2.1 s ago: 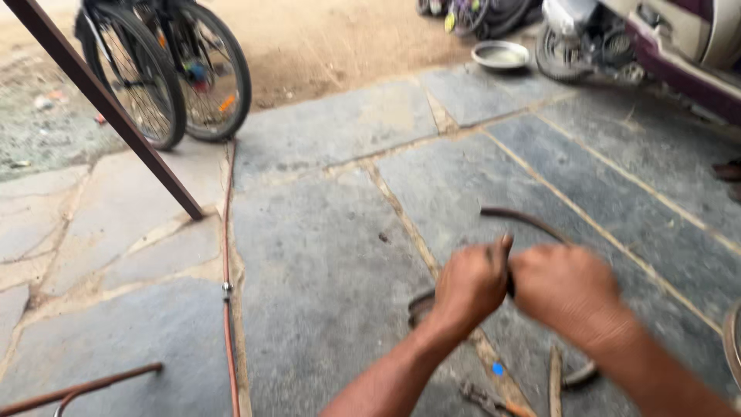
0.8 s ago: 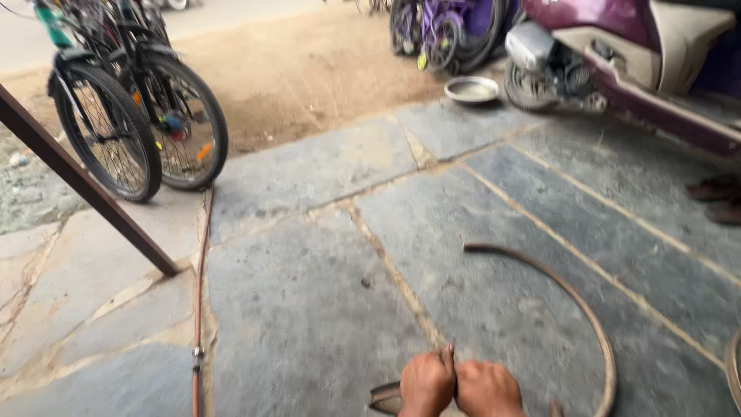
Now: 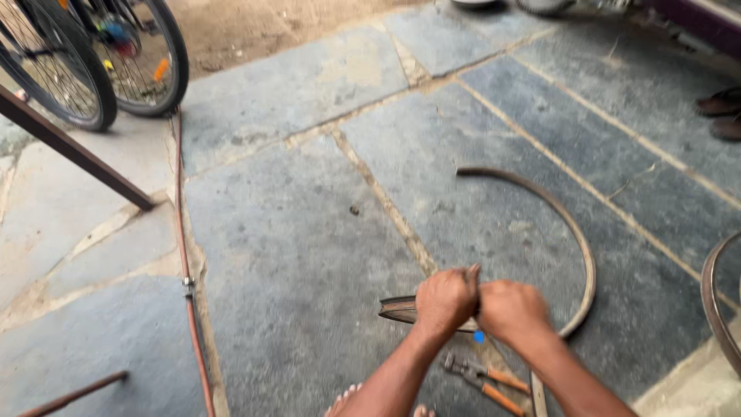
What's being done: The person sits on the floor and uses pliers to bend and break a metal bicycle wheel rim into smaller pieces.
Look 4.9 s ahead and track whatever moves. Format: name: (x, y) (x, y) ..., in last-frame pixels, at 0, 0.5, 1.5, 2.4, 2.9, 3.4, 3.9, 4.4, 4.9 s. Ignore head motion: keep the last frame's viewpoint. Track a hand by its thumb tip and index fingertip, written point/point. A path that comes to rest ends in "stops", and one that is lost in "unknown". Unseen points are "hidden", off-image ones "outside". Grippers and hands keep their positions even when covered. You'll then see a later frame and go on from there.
rusty bicycle rim section: (475, 301) (425, 250) (470, 188) (524, 216) (509, 201) (509, 202) (519, 214) (523, 223) (531, 253)
left hand: (476, 273)/(466, 288) (426, 271)/(410, 261) (453, 255)/(449, 269) (484, 284)/(476, 293) (479, 282)/(466, 296) (478, 274)/(464, 296) (485, 292)/(470, 314) (508, 310)/(488, 311) (493, 316)/(481, 323)
right hand: (480, 306)/(487, 305) (461, 301)/(467, 304) (504, 289)/(487, 311) (507, 325)/(509, 349) (501, 330)/(497, 336) (548, 329)/(553, 326) (551, 333)/(556, 327) (491, 361)/(477, 359) (520, 412)/outside

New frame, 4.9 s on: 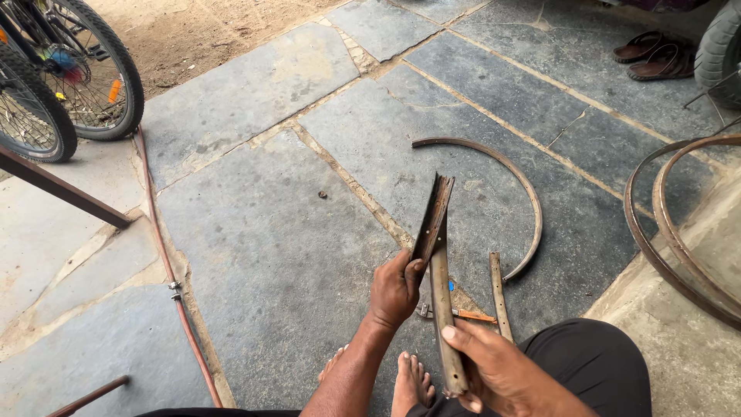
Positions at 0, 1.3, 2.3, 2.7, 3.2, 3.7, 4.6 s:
rusty bicycle rim section: (440, 203) (456, 188) (466, 198) (426, 216) (353, 243) (405, 307) (425, 288)
short dark curved rim piece: hidden hidden hidden hidden (567, 228) (452, 282) hidden
short tan rim strip with holes: (499, 297) (499, 297) (499, 297) (499, 297) (499, 297) (499, 297) (489, 251)
left hand: (420, 258)/(416, 270) (421, 242)/(417, 271) (414, 245)/(413, 276) (405, 264)/(397, 277) (355, 226)/(357, 256) (408, 293)/(410, 297) (433, 278)/(431, 281)
right hand: (445, 326)/(437, 342) (460, 306)/(461, 306) (517, 266)/(529, 253) (437, 341)/(422, 351) (588, 270)/(597, 258) (454, 312)/(459, 308) (496, 295)/(504, 294)

